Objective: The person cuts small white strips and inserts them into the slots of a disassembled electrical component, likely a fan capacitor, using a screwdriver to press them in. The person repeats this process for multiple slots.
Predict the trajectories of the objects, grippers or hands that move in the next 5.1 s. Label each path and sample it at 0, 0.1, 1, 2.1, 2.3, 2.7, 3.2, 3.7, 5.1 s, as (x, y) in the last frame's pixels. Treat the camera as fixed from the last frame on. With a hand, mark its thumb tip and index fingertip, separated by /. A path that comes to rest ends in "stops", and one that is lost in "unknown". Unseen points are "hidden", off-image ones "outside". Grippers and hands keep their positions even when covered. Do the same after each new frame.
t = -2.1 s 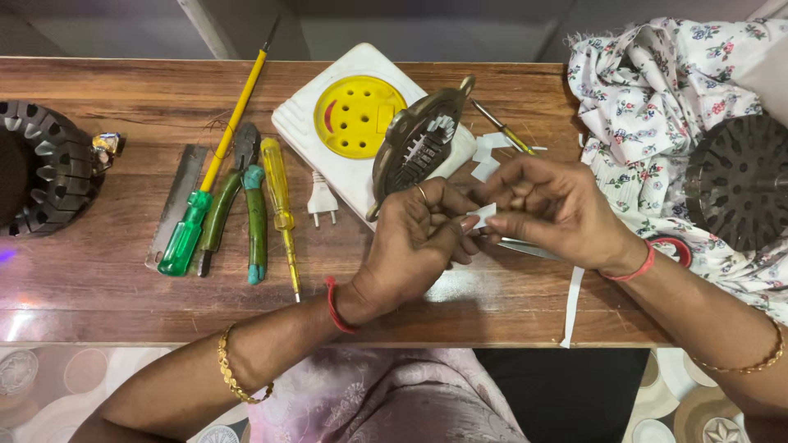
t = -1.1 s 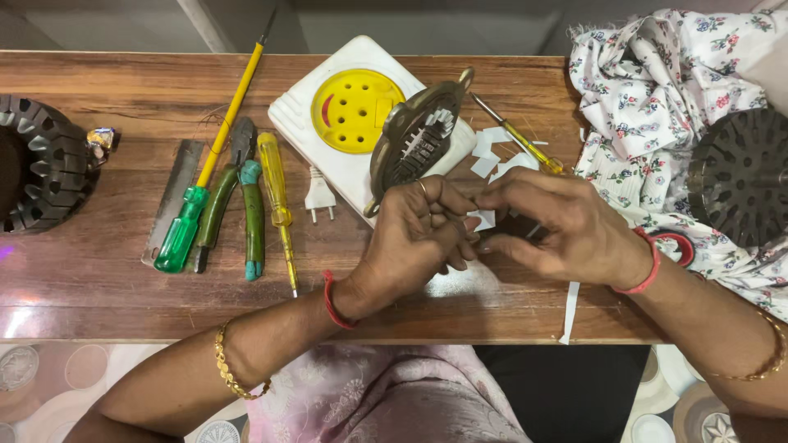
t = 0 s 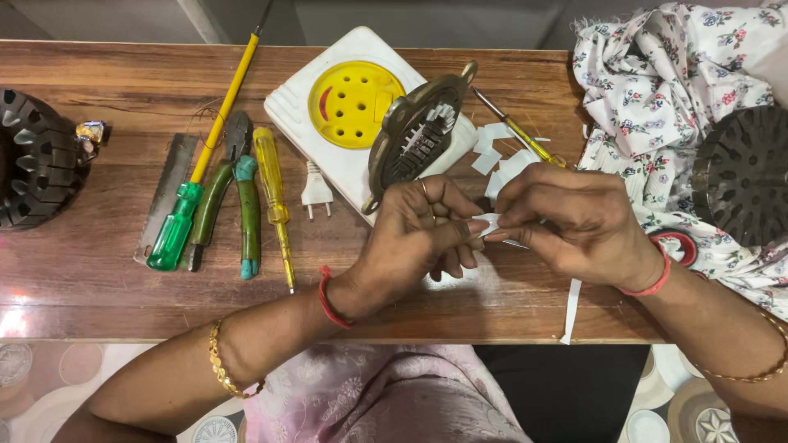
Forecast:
bronze slotted motor stator: (420, 134) (420, 134) (420, 134) (444, 117) (435, 119) (439, 123) (437, 125) (438, 126) (442, 131)
red and black scissors: (591, 252) (591, 252) (591, 252) (591, 252) (591, 252) (591, 252) (591, 252) (580, 251) (601, 221)
left hand: (475, 224)/(473, 220) (477, 225)/(477, 223) (479, 225)/(486, 216) (421, 121)/(404, 77) (435, 96)/(420, 79) (450, 102)/(432, 94) (455, 99)/(443, 93) (454, 105)/(445, 99) (453, 116)/(443, 105)
right hand: (529, 229)/(514, 224) (519, 229)/(504, 197) (505, 219)/(508, 212) (498, 161)/(493, 151) (486, 157)/(479, 153) (489, 155)/(479, 148) (477, 160)/(470, 151) (466, 161)/(468, 150) (464, 166)/(474, 166)

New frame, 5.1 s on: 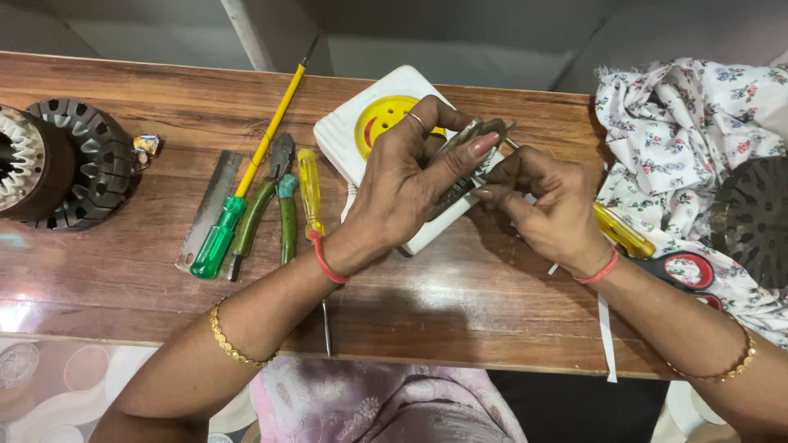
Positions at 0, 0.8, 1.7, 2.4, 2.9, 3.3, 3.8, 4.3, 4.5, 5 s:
bronze slotted motor stator: (468, 158) (464, 157) (470, 150) (462, 147) (468, 149) (466, 147) (460, 145) stops
screwdriver with thick amber-yellow handle: (596, 213) (596, 213) (596, 213) (596, 213) (596, 213) (588, 188) (604, 236) (574, 238) (570, 236) (557, 217)
left hand: (482, 144)/(472, 134) (479, 143)/(471, 135) (460, 171)/(454, 110) (472, 177)/(467, 146) (452, 176)/(433, 83) (456, 171)/(448, 111) (450, 170)/(448, 103) (455, 165)/(459, 112) (459, 157)/(457, 129) (471, 153)/(466, 135)
right hand: (485, 191)/(495, 191) (485, 171)/(494, 156) (478, 181)/(491, 125) (474, 177)/(479, 127) (480, 182)/(489, 143) (586, 205)/(594, 181) (643, 271)/(642, 244) (597, 300)/(580, 250) (580, 295)/(560, 243) (562, 225)/(537, 209)

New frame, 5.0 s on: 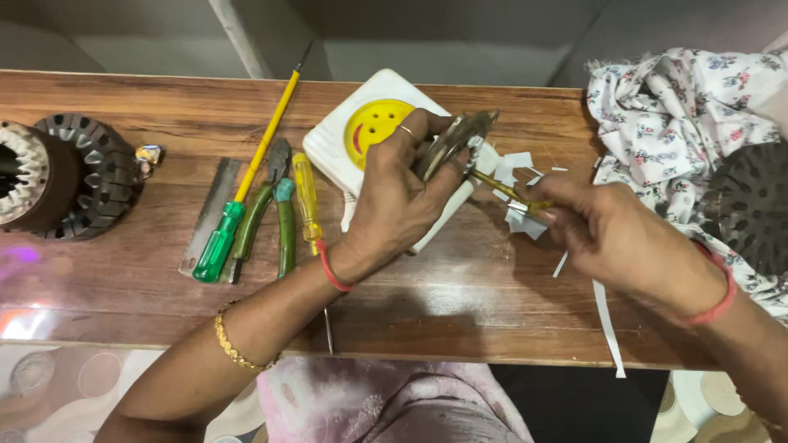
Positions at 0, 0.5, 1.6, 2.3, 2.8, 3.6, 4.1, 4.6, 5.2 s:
bronze slotted motor stator: (454, 144) (461, 143) (459, 147) (468, 150) (470, 156) (474, 130) (466, 147) (455, 170) (443, 165)
screwdriver with thick amber-yellow handle: (548, 214) (557, 215) (545, 220) (578, 239) (612, 193) (614, 232) stops
left hand: (463, 156)/(458, 138) (467, 152)/(461, 132) (466, 156)/(460, 136) (463, 180)/(435, 108) (480, 177)/(458, 107) (486, 79)/(482, 75) (457, 131)/(457, 96) (451, 200)/(429, 138) (507, 325)/(516, 305)
right hand: (557, 223)/(532, 208) (545, 215)/(527, 217) (556, 252)/(524, 202) (604, 275)/(589, 230) (626, 211)/(634, 183) (515, 162)/(511, 152) (514, 170)/(509, 159) (522, 167)/(513, 159) (541, 178)/(531, 161)

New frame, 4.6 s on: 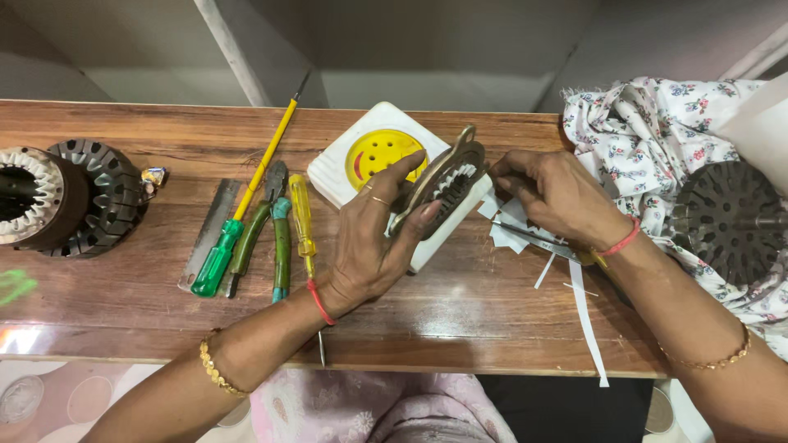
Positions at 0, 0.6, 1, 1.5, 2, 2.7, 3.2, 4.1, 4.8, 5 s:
small white paper piece: hidden hidden hidden hidden hidden (502, 192) (494, 226) (509, 228) (506, 233) (505, 235)
left hand: (439, 210)/(418, 154) (493, 330)/(501, 310) (476, 278)/(483, 251) (478, 267)/(479, 237) (480, 268)/(479, 249) (493, 250)/(489, 194) (483, 227)/(484, 224) (493, 232)/(499, 232) (496, 238)/(503, 239) (496, 242)/(502, 242)
right hand: (505, 182)/(497, 175) (523, 193)/(513, 176) (494, 209)/(493, 179) (510, 190)/(509, 170) (502, 200)/(509, 182) (505, 205)/(506, 194) (499, 238)/(495, 209) (513, 228)/(507, 227) (520, 232)/(511, 228) (518, 237)/(509, 230)

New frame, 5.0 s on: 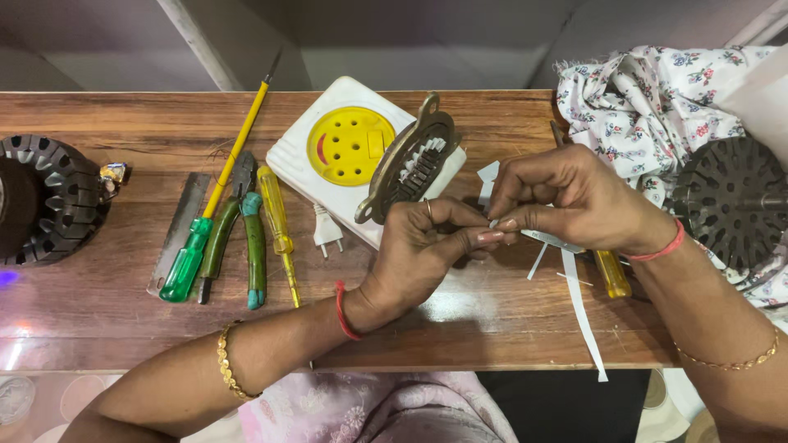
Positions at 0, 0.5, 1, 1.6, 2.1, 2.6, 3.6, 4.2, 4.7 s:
small white paper piece: (495, 224) (489, 223) (489, 230) (494, 235) (491, 239) (497, 224) (483, 228) (479, 238) (476, 241)
left hand: (486, 232)/(492, 231) (486, 228)/(490, 232) (487, 234)/(487, 237) (486, 237)/(478, 244) (481, 243)/(480, 247) (490, 241)/(483, 230) (467, 226)/(469, 218) (486, 226)/(477, 228) (473, 223)/(469, 222)
right hand: (508, 225)/(498, 218) (505, 226)/(497, 222) (502, 230)/(493, 226) (506, 247)/(494, 237) (505, 254)/(494, 231) (505, 229)/(503, 203) (507, 233)/(497, 226) (493, 239)/(504, 234) (489, 241)/(498, 229)

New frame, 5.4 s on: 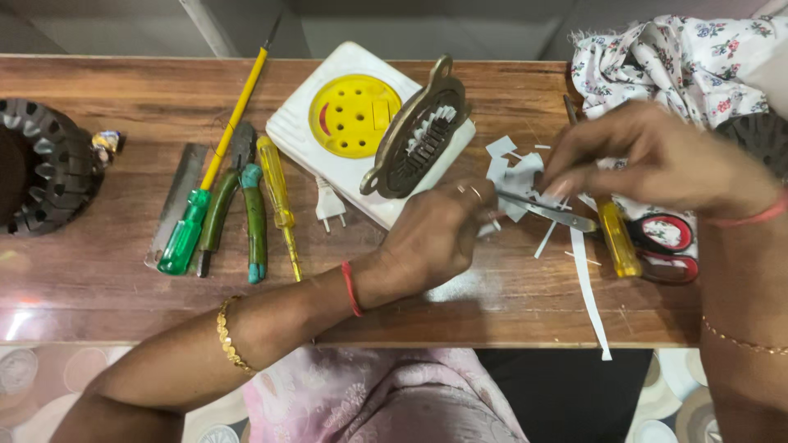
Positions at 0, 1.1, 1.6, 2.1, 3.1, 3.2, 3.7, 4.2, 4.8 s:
small white paper piece: (489, 228) (479, 212) (477, 215) (484, 216) stops
red and black scissors: (592, 225) (590, 224) (591, 222) (619, 229) stops
left hand: (471, 219)/(486, 208) (479, 294)/(460, 262) (487, 291)/(480, 236) (494, 291)/(487, 238) (472, 292)/(463, 267) (478, 295)/(466, 264) (490, 298)/(483, 241) (493, 295)/(488, 239) (490, 296)/(477, 250)
right hand: (563, 194)/(548, 187) (538, 229)/(537, 196) (546, 234)/(520, 208) (526, 225)/(526, 216) (528, 233)/(518, 226) (528, 231)/(518, 223) (522, 226)/(519, 217) (524, 224)/(520, 214) (534, 230)/(525, 220)

